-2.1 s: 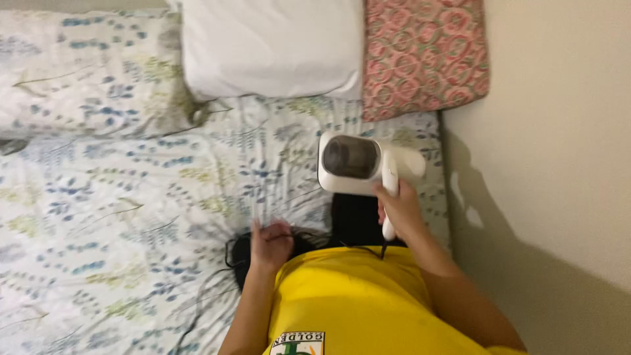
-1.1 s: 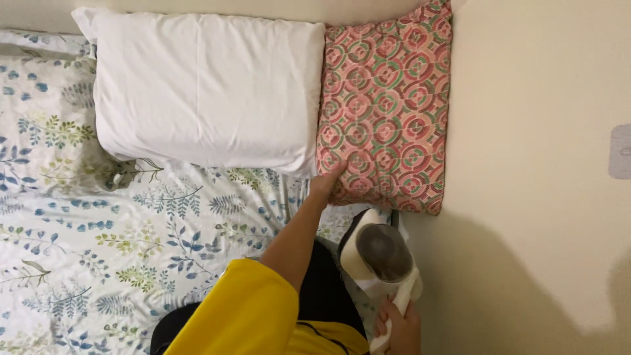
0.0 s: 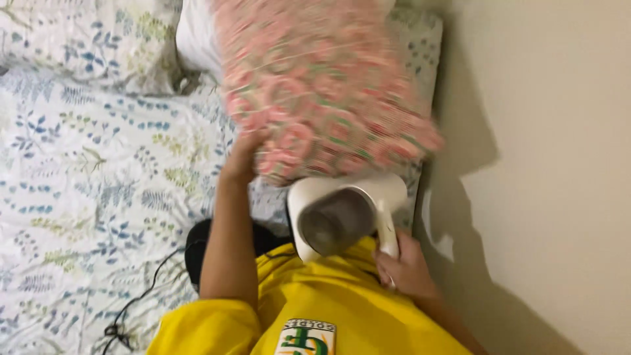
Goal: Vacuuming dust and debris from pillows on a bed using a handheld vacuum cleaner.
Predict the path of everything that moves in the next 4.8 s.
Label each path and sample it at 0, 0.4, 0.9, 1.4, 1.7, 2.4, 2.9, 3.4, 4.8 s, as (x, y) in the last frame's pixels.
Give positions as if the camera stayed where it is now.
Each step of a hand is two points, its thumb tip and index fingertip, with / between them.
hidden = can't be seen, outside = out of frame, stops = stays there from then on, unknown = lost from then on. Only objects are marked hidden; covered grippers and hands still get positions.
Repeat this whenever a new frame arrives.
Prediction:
white handheld vacuum cleaner: (349, 215) (422, 156) (402, 133) (391, 78) (383, 118) (411, 92) (419, 159) (332, 191) (236, 243)
pink patterned pillow: (320, 84) (277, 122) (258, 127) (258, 127) (258, 127) (258, 127) (258, 127) (259, 132) (138, 229)
left hand: (265, 134)/(275, 125) (291, 190)/(261, 178) (342, 139)/(340, 116) (331, 118)/(341, 95) (327, 123)/(339, 99) (359, 215)/(352, 211) (408, 235)/(418, 232) (277, 195)/(263, 192) (255, 225)/(252, 225)
right hand: (377, 251)/(375, 229) (406, 185)/(412, 182) (384, 154)/(400, 146) (376, 104)/(389, 97) (367, 143)/(378, 133) (397, 112)/(407, 104) (428, 173)/(432, 175) (351, 211)/(357, 209) (262, 270)/(265, 262)

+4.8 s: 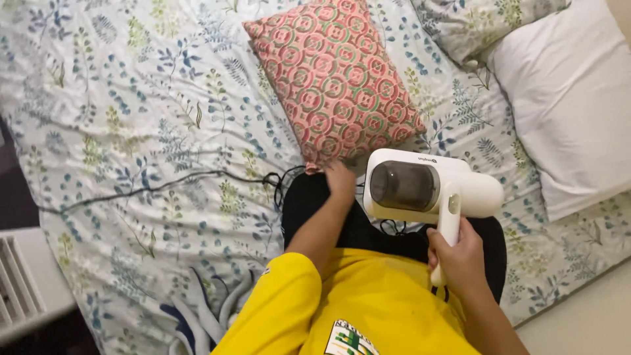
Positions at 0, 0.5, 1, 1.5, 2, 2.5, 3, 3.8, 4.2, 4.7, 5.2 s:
white handheld vacuum cleaner: (432, 189) (444, 186) (410, 164) (339, 138) (305, 82) (351, 171) (299, 98) (346, 154) (321, 79) (352, 117) (353, 96)
pink patterned pillow: (333, 81) (327, 78) (327, 78) (301, 85) (300, 93) (298, 93) (302, 97) (280, 85) (299, 94) (301, 88) (295, 84)
left hand: (349, 177)/(342, 173) (354, 190)/(345, 178) (273, 200)/(268, 207) (304, 187)/(296, 184) (303, 189)/(299, 194) (300, 186)/(298, 186) (300, 189)/(299, 189) (275, 190)/(276, 193) (302, 159)/(288, 137) (296, 149)/(285, 128) (315, 159)/(281, 118)
right hand: (428, 230)/(434, 227) (442, 222)/(447, 214) (411, 193)/(417, 195) (342, 163)/(351, 158) (301, 96)/(311, 92) (351, 200)/(362, 189) (296, 120)/(306, 113) (353, 179)/(362, 178) (321, 96)/(330, 92) (357, 144)/(366, 138) (353, 119)/(364, 117)

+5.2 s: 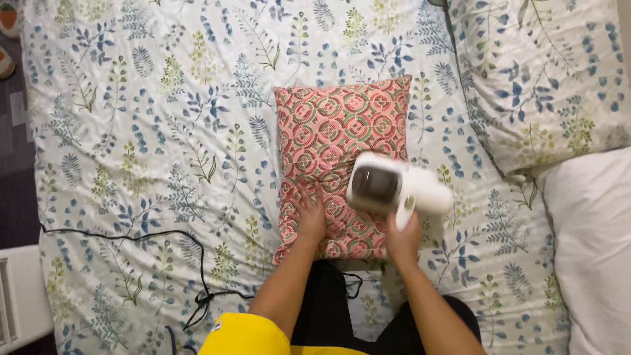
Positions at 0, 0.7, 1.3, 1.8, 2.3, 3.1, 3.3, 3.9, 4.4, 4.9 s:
white handheld vacuum cleaner: (398, 188) (406, 235) (401, 132) (403, 240) (395, 127) (373, 205) (355, 161) (337, 119) (349, 166) (316, 114)
pink patterned pillow: (342, 170) (342, 167) (344, 172) (342, 165) (341, 178) (346, 176) (346, 181) (345, 182) (352, 179) (351, 177)
left hand: (336, 235)/(314, 182) (326, 224)/(312, 180) (318, 219)/(310, 186) (334, 239)/(309, 183) (338, 219)/(300, 169) (323, 210)/(302, 183) (339, 219)/(296, 182) (338, 220)/(301, 179) (334, 223)/(294, 182) (326, 225)/(297, 183)
right hand: (391, 213)/(402, 213) (400, 265)/(407, 263) (400, 150)/(405, 151) (398, 268)/(404, 268) (399, 145)/(402, 144) (368, 237)/(379, 230) (350, 184)/(364, 179) (335, 138)/(349, 127) (343, 191)/(357, 183) (313, 132)/(326, 118)

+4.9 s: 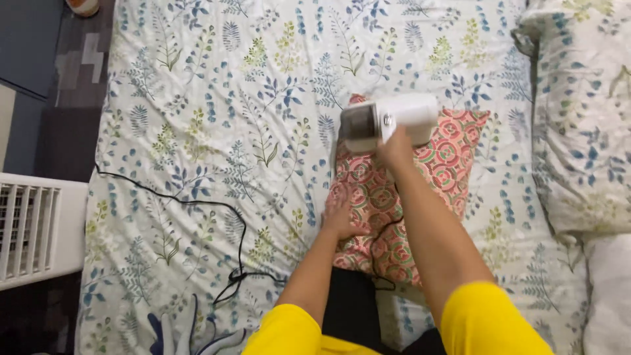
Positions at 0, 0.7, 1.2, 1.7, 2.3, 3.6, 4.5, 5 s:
white handheld vacuum cleaner: (387, 121) (423, 251) (434, 135) (434, 243) (506, 322) (467, 175) (494, 140) (424, 244)
pink patterned pillow: (404, 192) (407, 189) (405, 198) (414, 188) (433, 186) (414, 195) (406, 193) (414, 191)
left hand: (366, 234)/(347, 185) (368, 248)/(341, 204) (370, 256)/(335, 209) (371, 242)/(361, 233) (429, 244)/(428, 241) (383, 260)/(349, 208) (383, 256)/(348, 206) (367, 236)/(351, 205)
right hand: (379, 138)/(395, 128) (413, 284)/(426, 286) (422, 143)/(433, 144) (431, 273)/(441, 268) outside (459, 195)/(472, 193) (487, 149)/(484, 154) (414, 278)/(431, 271)

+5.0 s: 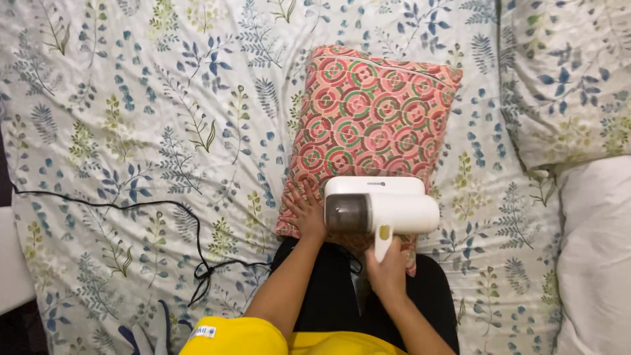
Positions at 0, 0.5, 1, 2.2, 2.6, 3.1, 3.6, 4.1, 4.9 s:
white handheld vacuum cleaner: (380, 210) (369, 82) (347, 157) (405, 226) (417, 184) (426, 168) (463, 297) (494, 233) (454, 238)
pink patterned pillow: (368, 153) (372, 160) (379, 145) (379, 151) (370, 155) (373, 155) (477, 220) (398, 233) (407, 214)
left hand: (327, 205)/(302, 181) (347, 232)/(306, 187) (323, 233)/(294, 198) (317, 207)/(291, 201) (312, 207)/(285, 203) (314, 205)/(300, 193) (372, 279)/(356, 260) (332, 301)/(319, 291) (325, 294)/(310, 286)
right hand: (372, 247)/(389, 236) (356, 100)/(374, 94) (346, 197)/(366, 172) (393, 261)/(409, 256) (406, 209)/(418, 206) (421, 192)/(426, 189) (455, 354)/(467, 348) (477, 273)/(490, 269) (450, 278)/(460, 277)

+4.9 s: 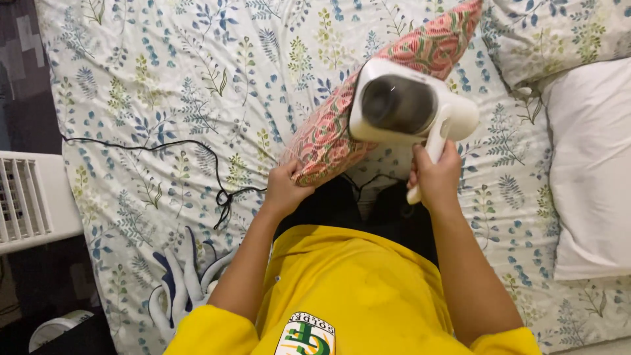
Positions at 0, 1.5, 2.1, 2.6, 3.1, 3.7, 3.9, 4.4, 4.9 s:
white handheld vacuum cleaner: (413, 107) (479, 125) (556, 180) (397, 174) (457, 135) (455, 142) (436, 161) (472, 149) (391, 170)
pink patterned pillow: (375, 101) (350, 134) (411, 110) (378, 100) (360, 101) (351, 109) (351, 107) (335, 128) (296, 140)
left hand: (312, 185)/(299, 177) (421, 135)/(403, 113) (377, 148)/(373, 148) (342, 166)/(335, 139) (342, 162)/(334, 149) (335, 179)/(328, 166) (340, 172)/(331, 168) (293, 192)/(284, 184) (328, 179)/(321, 153)
right hand: (414, 145)/(425, 146) (477, 165)/(487, 165) (514, 232)/(512, 222) (400, 225)/(408, 217) (449, 182)/(459, 179) (446, 189)/(456, 184) (428, 209)/(438, 204) (466, 199)/(476, 195) (411, 219)/(410, 213)

